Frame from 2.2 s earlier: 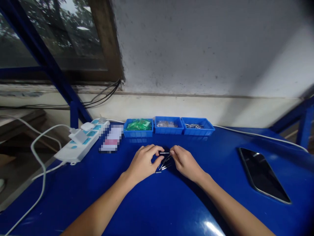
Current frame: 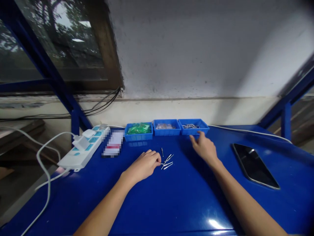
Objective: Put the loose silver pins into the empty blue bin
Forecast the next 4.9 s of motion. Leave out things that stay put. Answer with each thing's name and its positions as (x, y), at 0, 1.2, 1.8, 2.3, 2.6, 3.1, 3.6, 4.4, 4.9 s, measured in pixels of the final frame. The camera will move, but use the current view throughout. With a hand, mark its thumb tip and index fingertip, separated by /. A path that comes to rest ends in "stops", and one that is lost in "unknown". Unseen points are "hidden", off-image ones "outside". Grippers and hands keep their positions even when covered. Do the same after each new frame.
silver pin: (162, 164) (161, 155) (163, 153) hidden hidden hidden hidden hidden hidden
silver pin: (168, 158) (168, 158) (167, 157) (166, 157) (164, 152) (175, 139) hidden hidden hidden
silver pin: hidden hidden hidden hidden hidden hidden (159, 156) (167, 142) hidden
left hand: (160, 162)/(159, 165) (158, 153)/(159, 154) (160, 149)/(162, 148) (160, 158)/(161, 161) (160, 151)/(162, 148) (155, 153)/(162, 150) (155, 153)/(156, 157) (164, 154)/(163, 151) (165, 165)/(164, 167)
right hand: (190, 135)/(196, 132) (178, 143)/(177, 143) (169, 152)/(168, 153) (188, 136)/(190, 134) (166, 155)/(164, 154) (183, 144)/(180, 148) (182, 138)/(184, 137) (175, 143)/(173, 145) (188, 132)/(191, 129)

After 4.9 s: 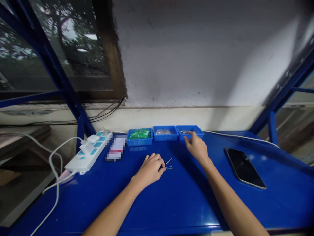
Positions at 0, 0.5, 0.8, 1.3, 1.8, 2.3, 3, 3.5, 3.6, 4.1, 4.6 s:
silver pin: (168, 167) (162, 155) (164, 150) hidden hidden hidden hidden hidden hidden hidden hidden
silver pin: (168, 169) (168, 169) (168, 169) (166, 160) (163, 151) hidden hidden hidden hidden hidden hidden
silver pin: (169, 161) (169, 161) (169, 161) (169, 161) (169, 161) (162, 155) (185, 126) hidden hidden hidden hidden
left hand: (165, 167)/(163, 168) (158, 152)/(158, 159) (162, 154)/(160, 159) (162, 159)/(161, 163) (158, 149)/(161, 150) (159, 155)/(162, 156) (164, 153)/(164, 149) (136, 144)/(137, 142) (110, 144)/(109, 143) (146, 144)/(145, 137) (154, 149)/(157, 148)
right hand: (185, 136)/(187, 134) (165, 156)/(163, 157) (169, 151)/(168, 152) (173, 147)/(171, 147) (169, 151)/(169, 154) (170, 149)/(168, 148) (186, 129)/(188, 128) (174, 149)/(175, 148) (171, 150)/(172, 148) (172, 149)/(172, 148) (172, 145)/(172, 136)

